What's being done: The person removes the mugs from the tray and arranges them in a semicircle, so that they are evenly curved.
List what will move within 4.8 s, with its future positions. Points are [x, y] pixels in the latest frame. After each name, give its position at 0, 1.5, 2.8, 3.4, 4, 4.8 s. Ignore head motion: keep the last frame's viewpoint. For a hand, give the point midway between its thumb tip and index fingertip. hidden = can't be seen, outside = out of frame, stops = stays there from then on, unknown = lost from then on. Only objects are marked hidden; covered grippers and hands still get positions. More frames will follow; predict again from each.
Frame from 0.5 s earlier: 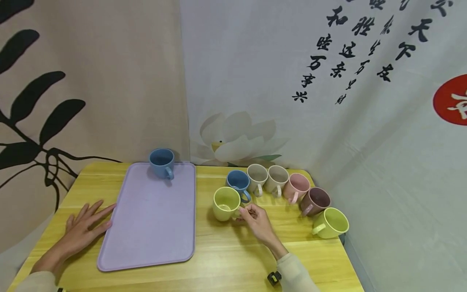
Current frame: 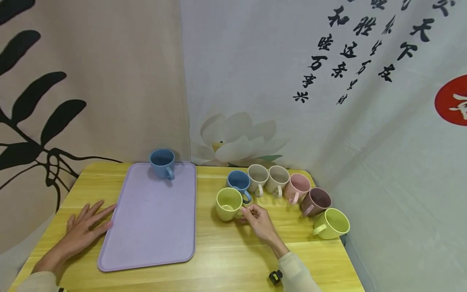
blue mug: [163, 163] [163, 163] [163, 163] [163, 163] [165, 166] [164, 177]
right hand: [239, 212] [241, 202] [166, 180] [165, 176] [162, 178] [171, 189]

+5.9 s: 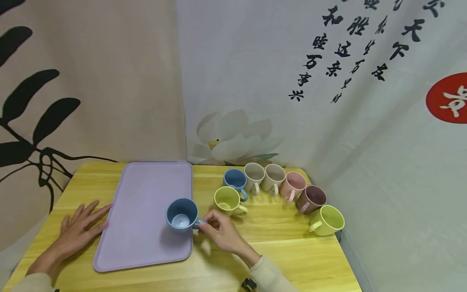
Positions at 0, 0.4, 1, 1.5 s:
blue mug: [182, 216] [206, 228] [225, 228] [229, 228]
right hand: [197, 225] [221, 233] [239, 233] [241, 232]

